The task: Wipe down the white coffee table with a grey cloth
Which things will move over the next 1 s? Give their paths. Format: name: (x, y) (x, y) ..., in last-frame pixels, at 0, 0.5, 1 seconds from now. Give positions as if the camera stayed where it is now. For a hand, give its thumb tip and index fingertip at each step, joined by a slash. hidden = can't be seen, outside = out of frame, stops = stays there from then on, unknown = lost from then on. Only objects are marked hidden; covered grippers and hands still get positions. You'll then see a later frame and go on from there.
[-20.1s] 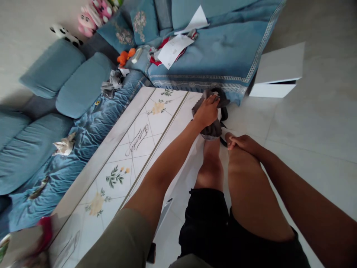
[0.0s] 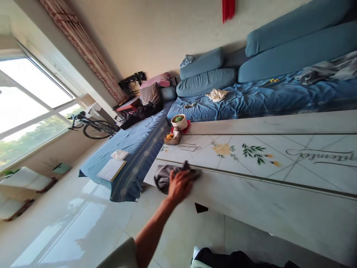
grey cloth: (173, 177) (188, 161) (315, 183)
left hand: (190, 182)/(193, 175) (204, 158)/(205, 158) outside

